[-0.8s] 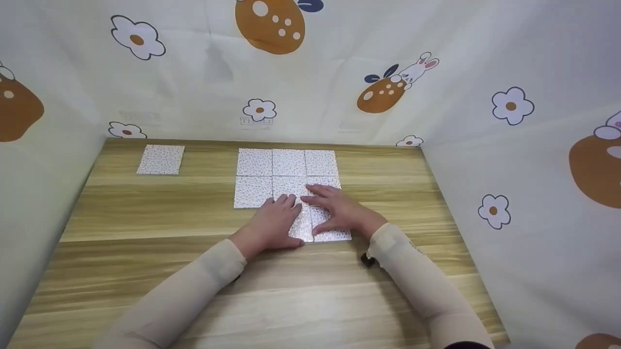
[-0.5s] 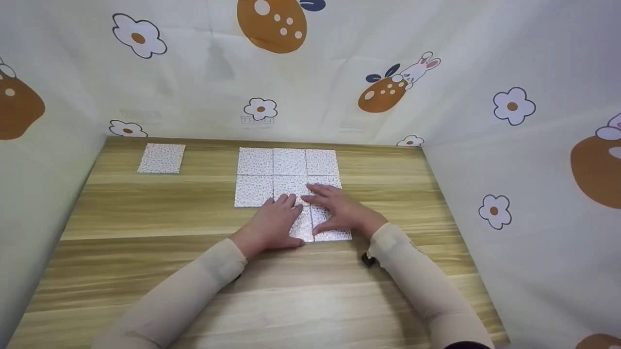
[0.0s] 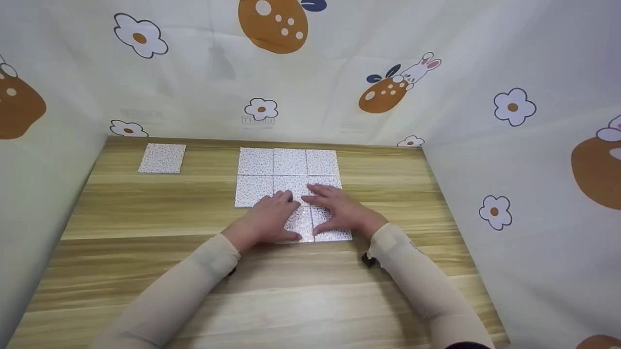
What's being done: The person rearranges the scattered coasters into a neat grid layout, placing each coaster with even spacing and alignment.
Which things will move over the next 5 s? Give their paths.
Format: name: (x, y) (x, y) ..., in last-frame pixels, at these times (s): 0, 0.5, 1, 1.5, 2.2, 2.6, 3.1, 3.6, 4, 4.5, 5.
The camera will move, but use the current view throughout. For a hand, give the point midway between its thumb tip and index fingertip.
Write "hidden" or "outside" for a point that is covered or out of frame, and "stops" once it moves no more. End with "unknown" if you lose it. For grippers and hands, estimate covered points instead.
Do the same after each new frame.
white speckled square coaster: (162, 158) (162, 158) (162, 158) (166, 157) (168, 157) (174, 156) (187, 161) (212, 178) (230, 198) (249, 215) (253, 218)
left hand: (296, 223) (228, 172) (166, 154) (164, 161) (165, 167) (170, 165) (182, 170) (207, 185) (225, 203) (245, 219) (248, 221)

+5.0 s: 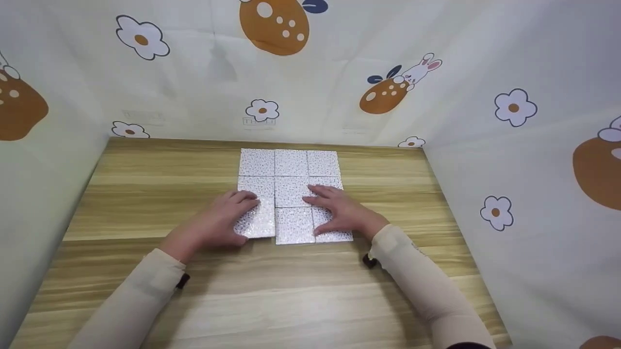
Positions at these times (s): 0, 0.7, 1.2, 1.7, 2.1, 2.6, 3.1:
left hand: (249, 222) (249, 230) (250, 231) (250, 231) (252, 229) (236, 206) (189, 172)

